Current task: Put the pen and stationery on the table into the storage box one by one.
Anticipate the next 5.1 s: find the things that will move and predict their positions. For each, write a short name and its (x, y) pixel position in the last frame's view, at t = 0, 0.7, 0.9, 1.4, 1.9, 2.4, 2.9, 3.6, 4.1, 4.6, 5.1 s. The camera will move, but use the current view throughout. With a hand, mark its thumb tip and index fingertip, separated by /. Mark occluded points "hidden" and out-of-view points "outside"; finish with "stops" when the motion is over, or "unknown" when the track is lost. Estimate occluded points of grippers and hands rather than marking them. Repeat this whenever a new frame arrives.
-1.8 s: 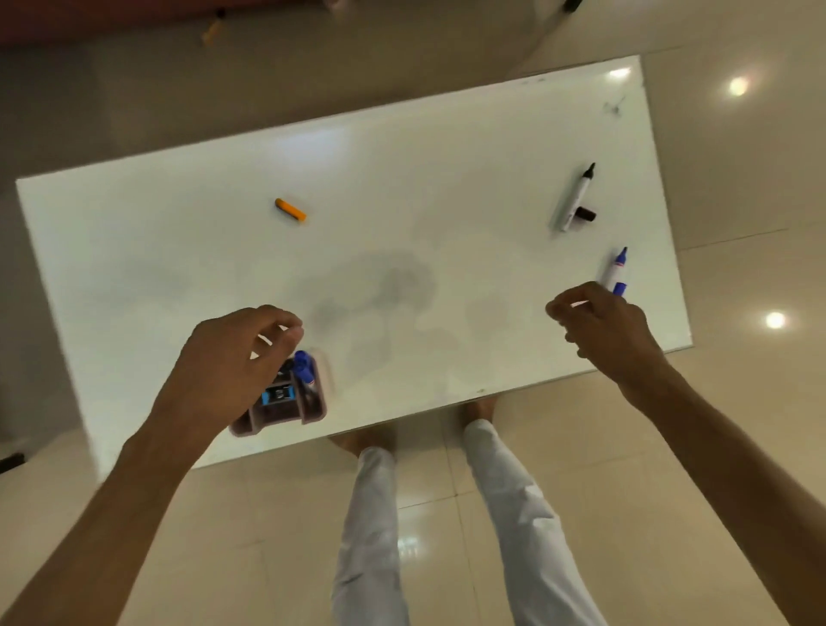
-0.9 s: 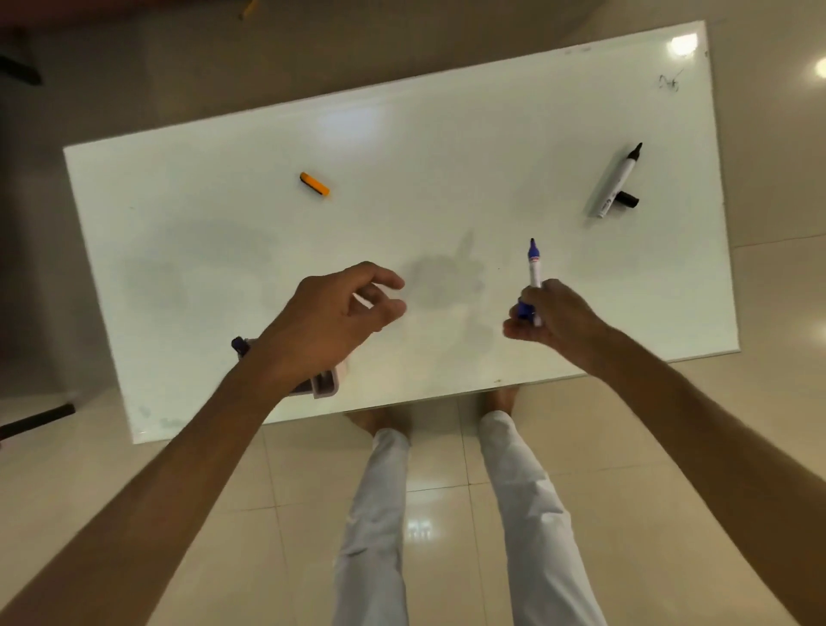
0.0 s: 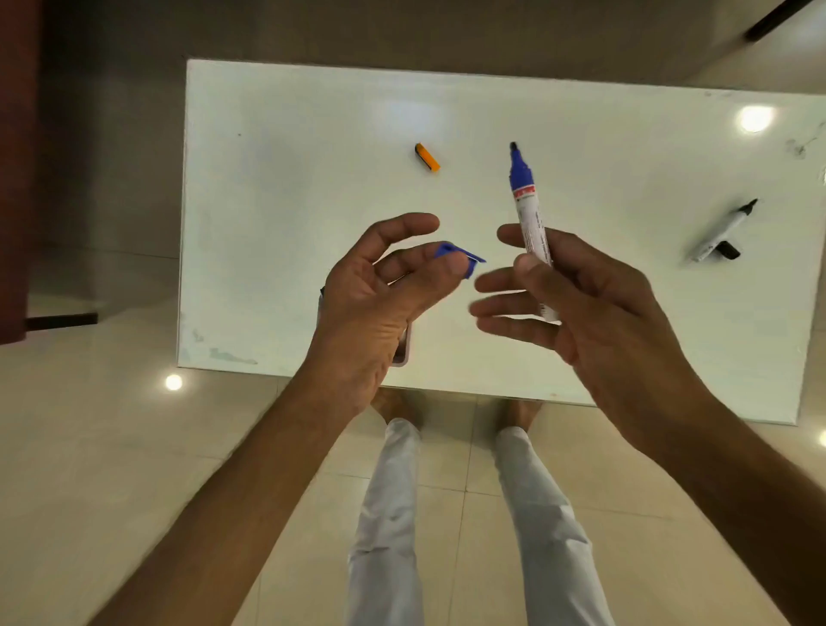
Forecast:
white marker with blue tip: (533, 230) (508, 286) (508, 283) (461, 261) (389, 338) (391, 331) stops
blue marker cap: (458, 257) (426, 240) (444, 247) (411, 205) (376, 330) (384, 315) stops
white marker with black tip: (724, 232) (724, 232) (724, 232) (724, 232) (724, 232) (724, 232) (633, 219) (614, 169) (481, 305) (501, 325) (416, 388)
black marker cap: (728, 250) (728, 250) (728, 250) (728, 250) (728, 250) (728, 250) (595, 267) (444, 287) (405, 254) (425, 288) (390, 373)
left hand: (445, 265)/(431, 233) (396, 246)/(401, 233) (411, 244)/(418, 234) (412, 202)/(384, 196) (394, 345)/(367, 327) (409, 275)/(391, 265) (407, 242)/(407, 244) (419, 243)/(459, 244) (401, 254)/(393, 247) (428, 286)/(431, 298) (374, 337)/(381, 369)
right hand: (530, 262)/(502, 239) (513, 302)/(484, 258) (507, 295)/(484, 261) (474, 272)/(467, 261) (636, 281)/(635, 260) (720, 270)/(740, 286) (622, 232)/(629, 237) (603, 182)/(568, 211) (475, 314)/(463, 318) (464, 336)/(465, 318) (398, 400)/(414, 416)

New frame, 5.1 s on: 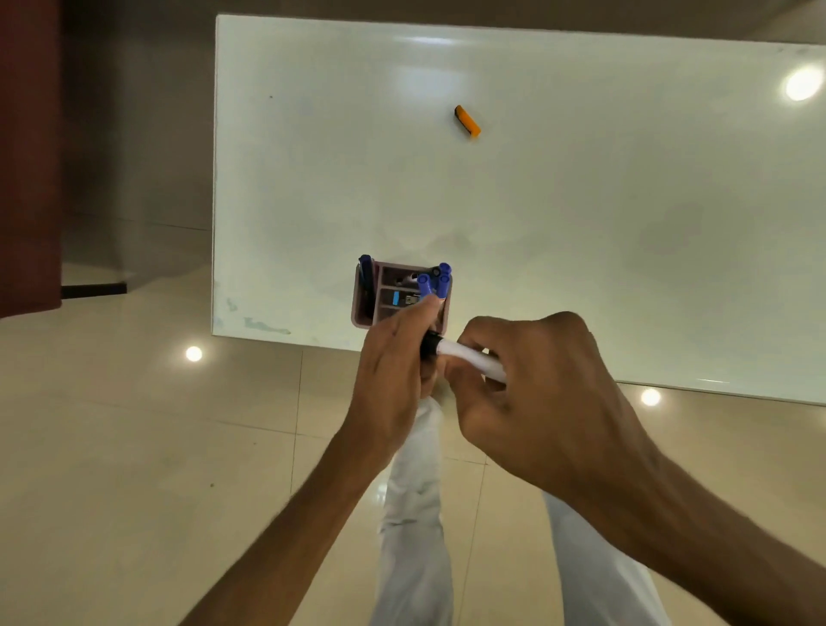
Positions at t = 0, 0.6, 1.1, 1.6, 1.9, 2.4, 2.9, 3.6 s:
white marker with black tip: (469, 358) (346, 272) (392, 277) (398, 275) (398, 275) (398, 275) (398, 275) hidden
black marker cap: (430, 345) (306, 265) (405, 268) (414, 274) (414, 274) (414, 274) (414, 274) hidden
orange pen cap: (467, 121) (467, 121) (467, 121) (461, 132) (456, 138) (448, 152) (362, 119) (174, 68)
left hand: (427, 305)/(437, 337) (326, 246)/(309, 265) (384, 270)/(369, 252) (289, 249)/(297, 248) (247, 250)/(260, 250) (222, 212)/(236, 213) (129, 213)/(157, 217) outside
right hand: (459, 367)/(476, 384) (604, 201)/(605, 205) (576, 256)/(564, 260) (465, 153)/(447, 102) (487, 148)/(473, 136) (448, 135)/(457, 129) (372, 131)/(382, 120) (165, 92)/(180, 86)

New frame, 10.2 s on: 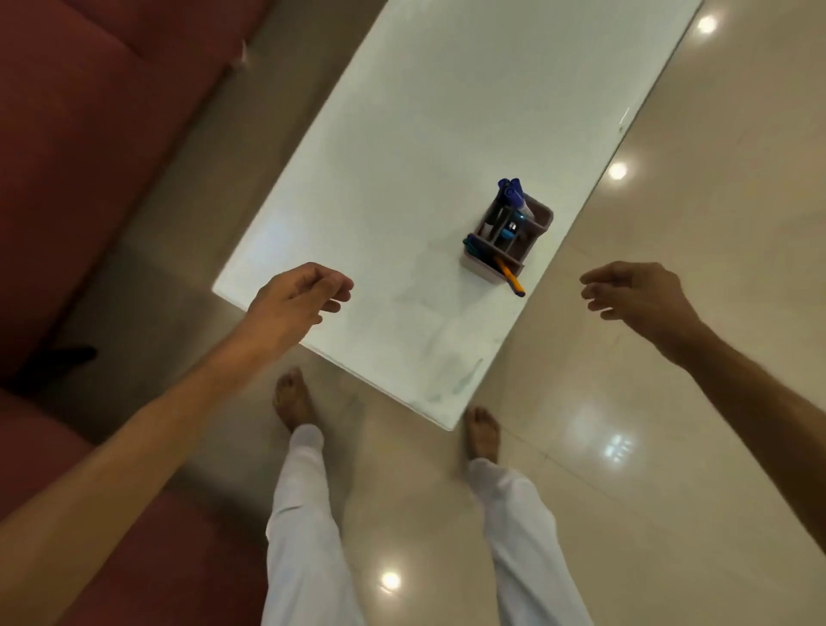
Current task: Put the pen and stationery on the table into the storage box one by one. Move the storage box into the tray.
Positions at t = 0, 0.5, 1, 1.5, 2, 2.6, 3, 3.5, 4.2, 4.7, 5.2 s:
orange pen cap: (515, 285) (505, 271) (495, 256) (461, 232) (524, 110) stops
orange pen with dark grip: (505, 271) (494, 263) (484, 254) (474, 246) (534, 125) stops
pink compartment pen holder: (508, 235) (508, 235) (508, 235) (508, 235) (497, 232) (544, 132) (576, 127) hidden hidden (567, 123) (567, 123)
gray perforated plastic tray: hidden hidden hidden hidden hidden hidden (500, 308) (500, 308) (505, 322) (628, 367) (512, 292)
left hand: (331, 276)/(347, 287) (397, 455)/(415, 455) (483, 590)/(497, 577) (559, 458)/(570, 446) (547, 450)/(558, 437) (571, 420)/(582, 410) (583, 426)/(592, 420) (524, 374)/(511, 372) (502, 388)/(492, 378) (642, 487)/(630, 476) (536, 395)/(522, 381)
right hand: (592, 291)/(586, 281) (514, 287)/(511, 291) (521, 292)/(514, 274) (497, 252)/(511, 249) (522, 247)/(517, 239) (578, 149)/(573, 136) (619, 168)/(606, 147) (559, 271)/(546, 266) (582, 361)/(568, 351) (705, 295)/(689, 294) (647, 172)/(631, 180)

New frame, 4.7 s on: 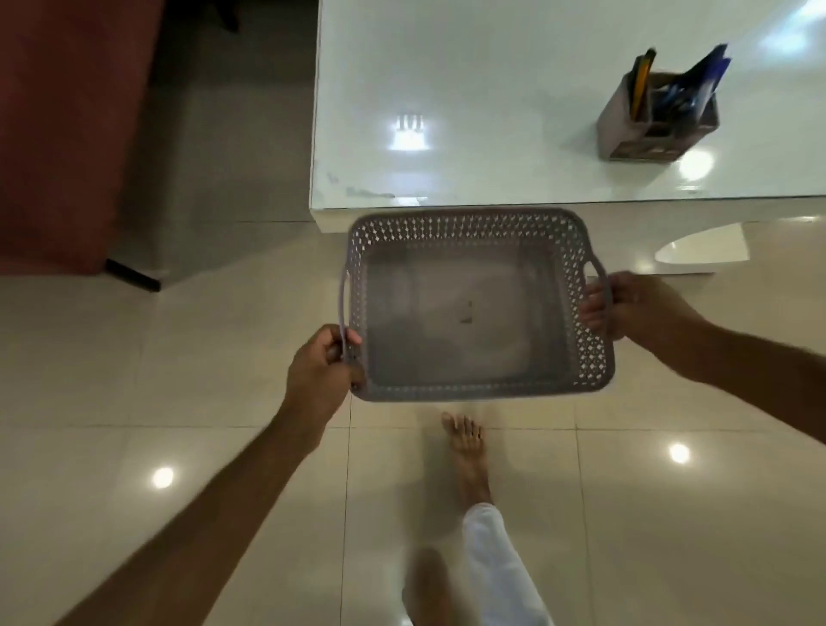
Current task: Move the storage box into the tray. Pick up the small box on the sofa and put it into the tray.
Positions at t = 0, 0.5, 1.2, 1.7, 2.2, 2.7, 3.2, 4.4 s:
pink compartment pen holder: (657, 119) (657, 119) (681, 67) (551, 100) (432, 130) stops
gray perforated plastic tray: (475, 305) (478, 134) (493, 107) (492, 108) (500, 121) (487, 134) stops
left hand: (357, 378)/(360, 346) (384, 190)/(388, 160) (396, 144)/(387, 134) (394, 152)/(390, 131) (385, 156)/(387, 146) outside unknown
right hand: (603, 310)/(591, 293) (670, 151)/(652, 161) (692, 69)/(683, 51) unknown

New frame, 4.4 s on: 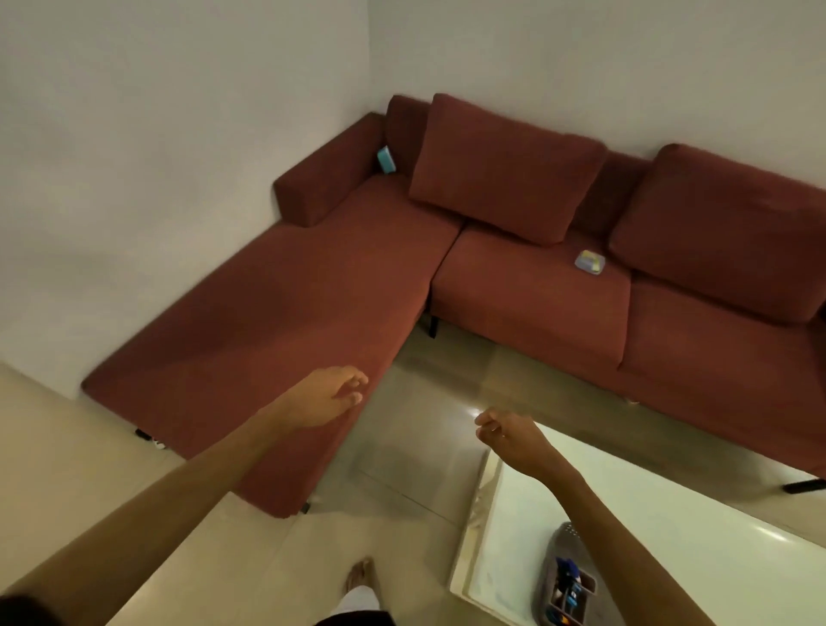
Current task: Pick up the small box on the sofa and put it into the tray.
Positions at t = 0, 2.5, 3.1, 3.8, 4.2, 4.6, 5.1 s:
small blue box with white lid: (386, 160) (400, 176) (477, 199) (600, 426) (649, 567) (574, 549) (572, 537)
left hand: (352, 392)/(358, 380) (406, 180)/(390, 178) (472, 195)/(467, 209) (556, 348)/(548, 354) (609, 435)/(596, 439) (599, 435)/(587, 437) (572, 405)/(563, 405)
right hand: (476, 425)/(475, 423) (449, 204)/(446, 203) (486, 198)/(480, 212) (591, 436)/(613, 461) (643, 576)/(664, 599) (590, 565)/(593, 570) (592, 552)/(610, 556)

